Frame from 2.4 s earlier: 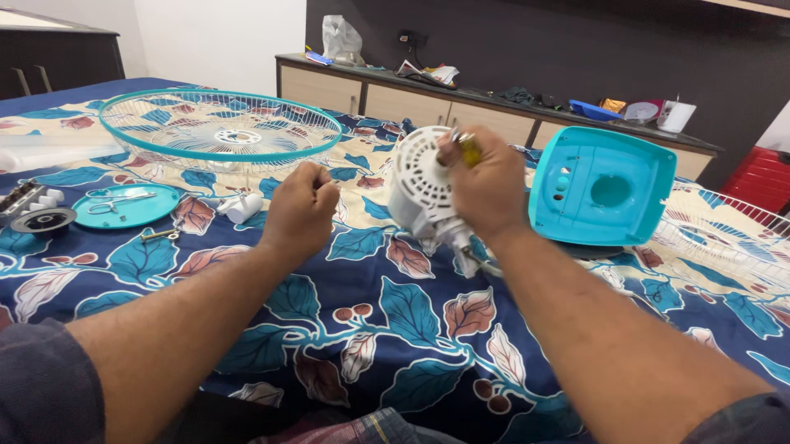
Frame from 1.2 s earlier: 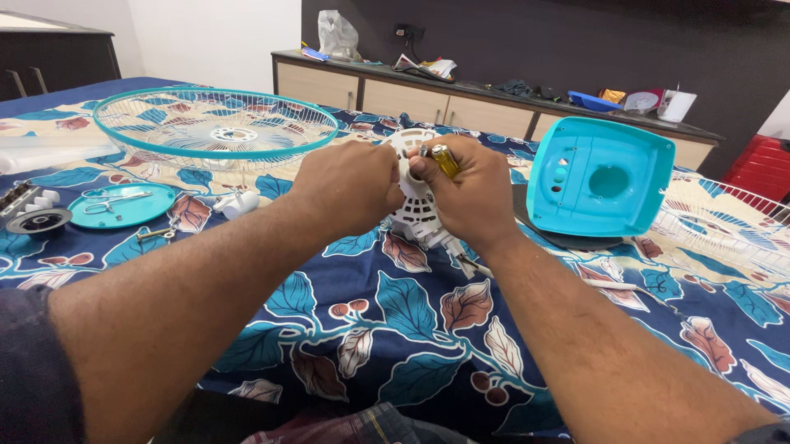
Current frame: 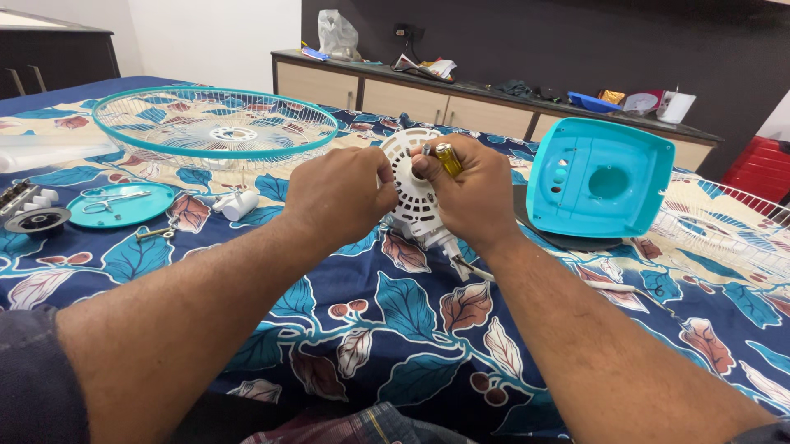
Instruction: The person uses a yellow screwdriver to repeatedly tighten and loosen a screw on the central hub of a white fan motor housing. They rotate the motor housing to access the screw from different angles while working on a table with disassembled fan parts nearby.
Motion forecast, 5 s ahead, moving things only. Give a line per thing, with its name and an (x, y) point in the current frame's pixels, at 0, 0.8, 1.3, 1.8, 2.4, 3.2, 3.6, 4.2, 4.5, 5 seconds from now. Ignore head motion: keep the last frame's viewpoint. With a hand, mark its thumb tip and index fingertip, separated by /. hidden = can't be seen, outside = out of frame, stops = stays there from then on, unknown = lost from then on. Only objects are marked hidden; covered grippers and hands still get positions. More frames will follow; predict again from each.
yellow screwdriver: (448, 160) (462, 122) (455, 119) (485, 106) (498, 81) (439, 98) (439, 94) (423, 94) (423, 95) (432, 98)
left hand: (389, 189)/(381, 186) (400, 163)/(385, 149) (403, 159)/(400, 165) (436, 212)/(408, 135) (420, 214)/(395, 135) (421, 219)/(398, 138) (419, 220)/(396, 139) (418, 220)/(394, 138) (422, 226)/(405, 143) (419, 217)/(395, 140)
right hand: (411, 161)/(417, 159) (427, 118)/(424, 124) (426, 117)/(421, 123) (468, 80)/(454, 109) (486, 69)/(493, 60) (422, 94)/(478, 34) (420, 86)/(457, 45) (417, 66)/(435, 49) (425, 58)/(434, 34) (431, 73)/(450, 42)

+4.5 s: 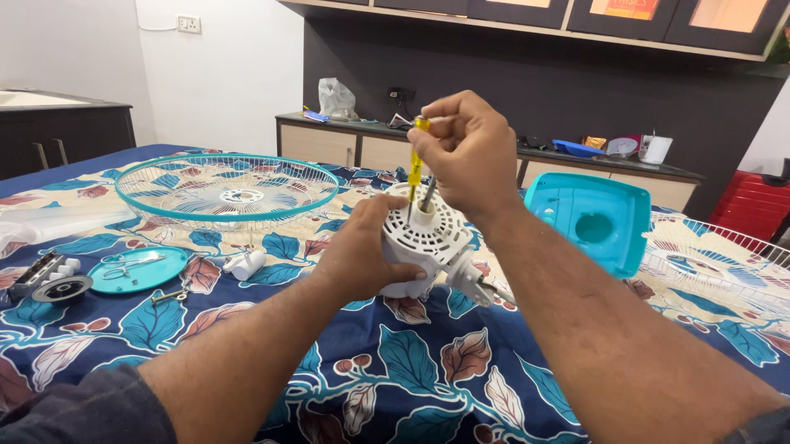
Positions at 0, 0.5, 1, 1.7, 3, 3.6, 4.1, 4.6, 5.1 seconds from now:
yellow screwdriver: (416, 164) (425, 166) (406, 166) (408, 160) (406, 157) (390, 162) (406, 159) stops
left hand: (421, 280)/(403, 203) (418, 272)/(393, 200) stops
right hand: (416, 134)/(423, 113) (422, 146)/(438, 119) (405, 145)/(408, 124) (401, 144)/(413, 117) (393, 146)/(416, 124) (382, 137)/(374, 113) (404, 137)/(398, 111) (393, 139)/(388, 113) (402, 135)/(396, 109)

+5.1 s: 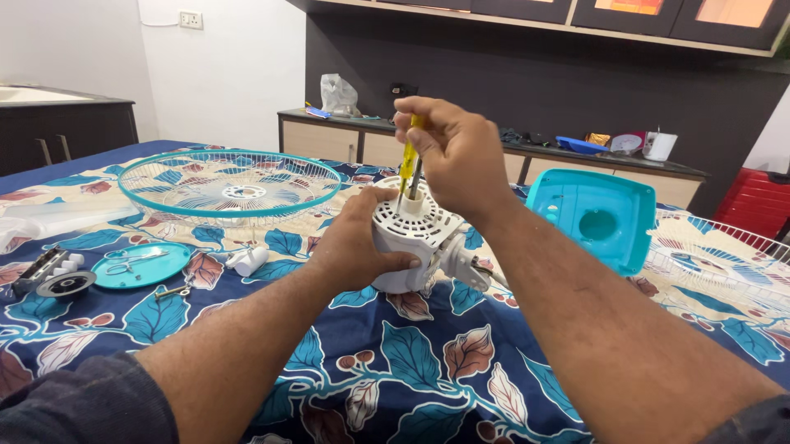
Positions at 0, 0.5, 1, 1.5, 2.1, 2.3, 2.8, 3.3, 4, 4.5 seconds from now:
white fan motor housing: (410, 236) (410, 237) (410, 235) (411, 236) (410, 236) (412, 234) (409, 229) (389, 249) (397, 256) (395, 252)
yellow screwdriver: (409, 157) (411, 152) (412, 159) (413, 158) (418, 160) (472, 151) (481, 267) (469, 278) stops
left hand: (416, 268)/(391, 197) (416, 267)/(392, 193) (415, 266)/(390, 194) (419, 269)/(393, 195) (417, 269)/(391, 195) (416, 268)/(390, 195) (411, 276)/(382, 199) (400, 294)/(367, 241) (400, 303)/(366, 241) (399, 304)/(348, 261)
right hand: (404, 130)/(399, 104) (408, 125)/(406, 96) (408, 129)/(418, 114) (408, 131)/(411, 108) (409, 149)/(430, 126) (486, 131)/(501, 108) (449, 285)/(464, 257) (446, 294)/(452, 262) (437, 303)/(449, 266) (458, 295)/(460, 271)

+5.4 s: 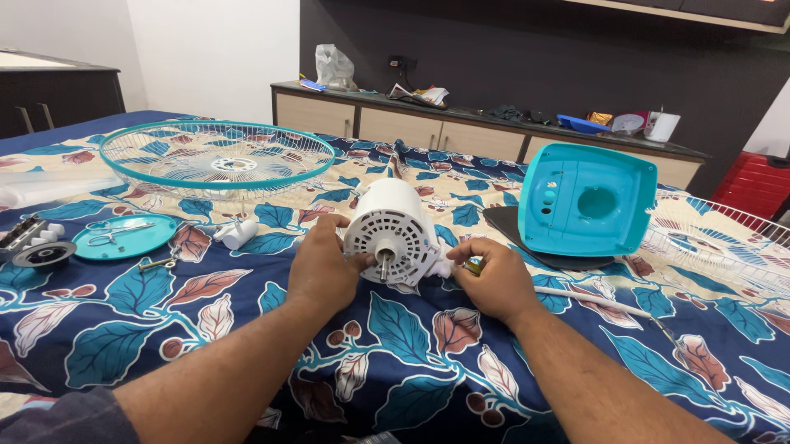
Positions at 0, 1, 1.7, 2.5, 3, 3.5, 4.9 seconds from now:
white fan motor housing: (389, 232) (389, 228) (389, 228) (389, 228) (389, 228) (398, 220) (412, 214)
yellow screwdriver: (473, 265) (475, 263) (474, 262) (474, 263) (430, 270) hidden (435, 238)
left hand: (372, 262)/(345, 230) (354, 261)/(341, 247) (296, 244)/(292, 240) (326, 225)/(322, 229) (352, 242)/(352, 239) (349, 235)/(351, 236) (400, 212)/(392, 212)
right hand: (454, 267)/(453, 255) (461, 264)/(462, 256) (458, 265)/(460, 258) (457, 264)/(460, 257) (401, 274)/(409, 240) (398, 244)/(402, 232) (409, 225)/(432, 225)

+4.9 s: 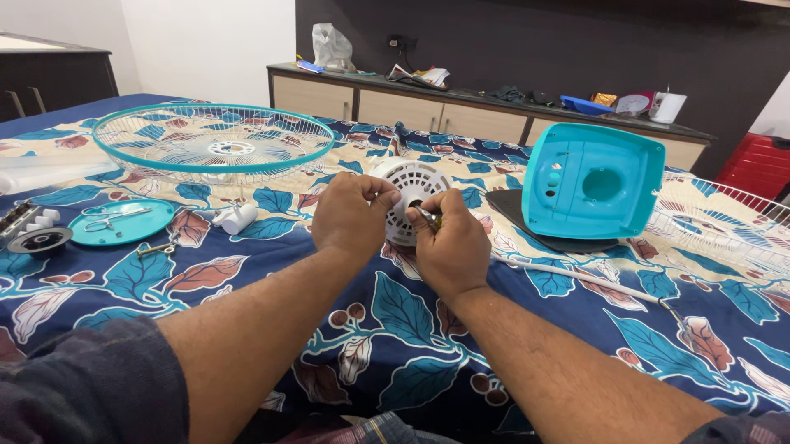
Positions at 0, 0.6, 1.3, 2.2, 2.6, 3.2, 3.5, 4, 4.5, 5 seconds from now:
white fan motor housing: (411, 199) (409, 198) (412, 196) (430, 181) stops
yellow screwdriver: (434, 222) (433, 224) hidden (473, 159) (486, 208) (496, 143) (474, 131) (461, 127) (442, 115) (442, 111)
left hand: (398, 196)/(390, 196) (397, 195)/(386, 196) (399, 188)/(384, 166) (435, 227)/(406, 129) (433, 243)/(397, 127) (424, 244)/(399, 131) stops
right hand: (408, 209)/(431, 208) (404, 213)/(427, 211) (414, 199)/(434, 198) (443, 145)/(457, 157) (481, 177)/(476, 154) (507, 122)/(522, 127) (466, 115)/(493, 112) (458, 101)/(477, 100) (440, 96)/(449, 77) (442, 93)/(449, 67)

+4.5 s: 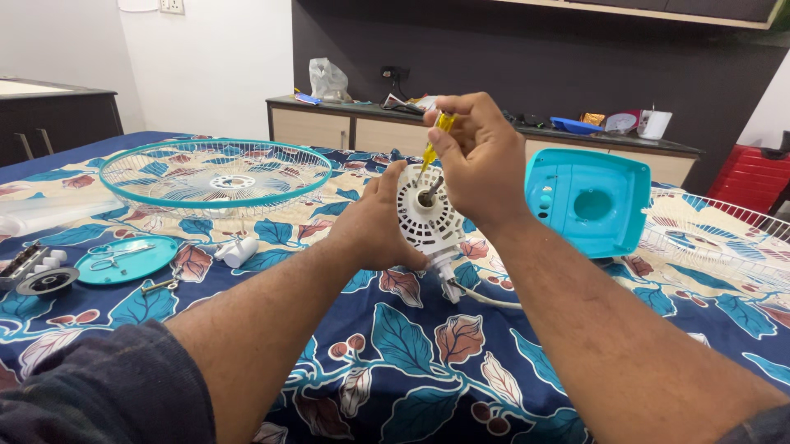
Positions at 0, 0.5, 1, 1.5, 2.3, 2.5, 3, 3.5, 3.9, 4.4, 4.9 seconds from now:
right hand: (430, 128)/(438, 110) (432, 125)/(437, 101) (433, 123)/(439, 106) (434, 125)/(441, 97) (433, 123)/(435, 101) (431, 117)/(430, 99) (424, 126)/(434, 110) (427, 127)/(441, 109) (425, 130)/(424, 107) (434, 124)/(454, 114) (416, 127)/(429, 108)

